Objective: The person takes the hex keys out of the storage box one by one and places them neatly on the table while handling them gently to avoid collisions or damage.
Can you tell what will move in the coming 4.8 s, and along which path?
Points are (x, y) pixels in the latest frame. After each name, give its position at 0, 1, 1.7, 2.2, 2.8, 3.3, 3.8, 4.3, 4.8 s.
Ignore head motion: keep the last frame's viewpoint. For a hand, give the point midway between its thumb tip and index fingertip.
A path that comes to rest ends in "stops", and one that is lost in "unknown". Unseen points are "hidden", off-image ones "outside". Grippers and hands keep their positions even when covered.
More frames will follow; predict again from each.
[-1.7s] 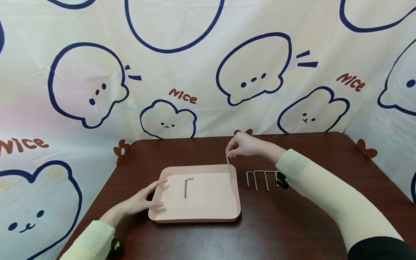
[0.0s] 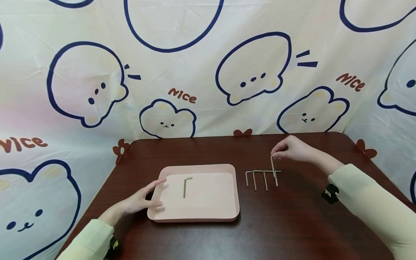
metal hex key: (273, 165) (283, 169) (286, 174) (286, 178) (286, 179) (283, 178) stops
right hand: (268, 157) (279, 160) (281, 165) (280, 168) (280, 170) (278, 170) (278, 169) (276, 163) (265, 159)

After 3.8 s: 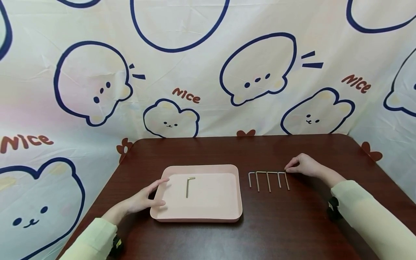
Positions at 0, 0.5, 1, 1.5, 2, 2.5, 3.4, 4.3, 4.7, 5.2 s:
right hand: (282, 171) (279, 164) (269, 160) (255, 157) (236, 160) (215, 170) (200, 168) (190, 173) (188, 175) (185, 178)

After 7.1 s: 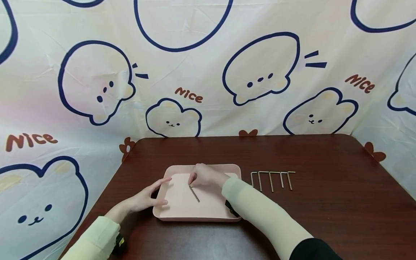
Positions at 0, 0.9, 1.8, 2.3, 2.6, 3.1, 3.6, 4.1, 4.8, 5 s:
metal hex key: (194, 192) (190, 195) (191, 191) (193, 187) (195, 182) (201, 177) (210, 174) (221, 171) (238, 169) (244, 170)
right hand: (186, 185) (186, 187) (185, 180) (187, 175) (189, 173) (195, 168) (203, 164) (215, 161) (232, 160) (237, 160)

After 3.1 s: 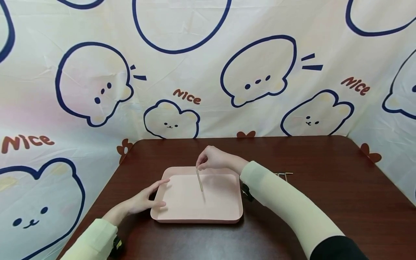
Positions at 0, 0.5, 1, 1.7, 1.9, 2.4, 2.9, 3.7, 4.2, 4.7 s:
metal hex key: (199, 178) (208, 175) (219, 172) (236, 170) (242, 172) (256, 169) (274, 166) (290, 169) (297, 173) (297, 178)
right hand: (193, 170) (201, 165) (213, 163) (230, 162) (235, 161) (250, 159) (268, 155) (286, 159) (294, 164) (293, 169)

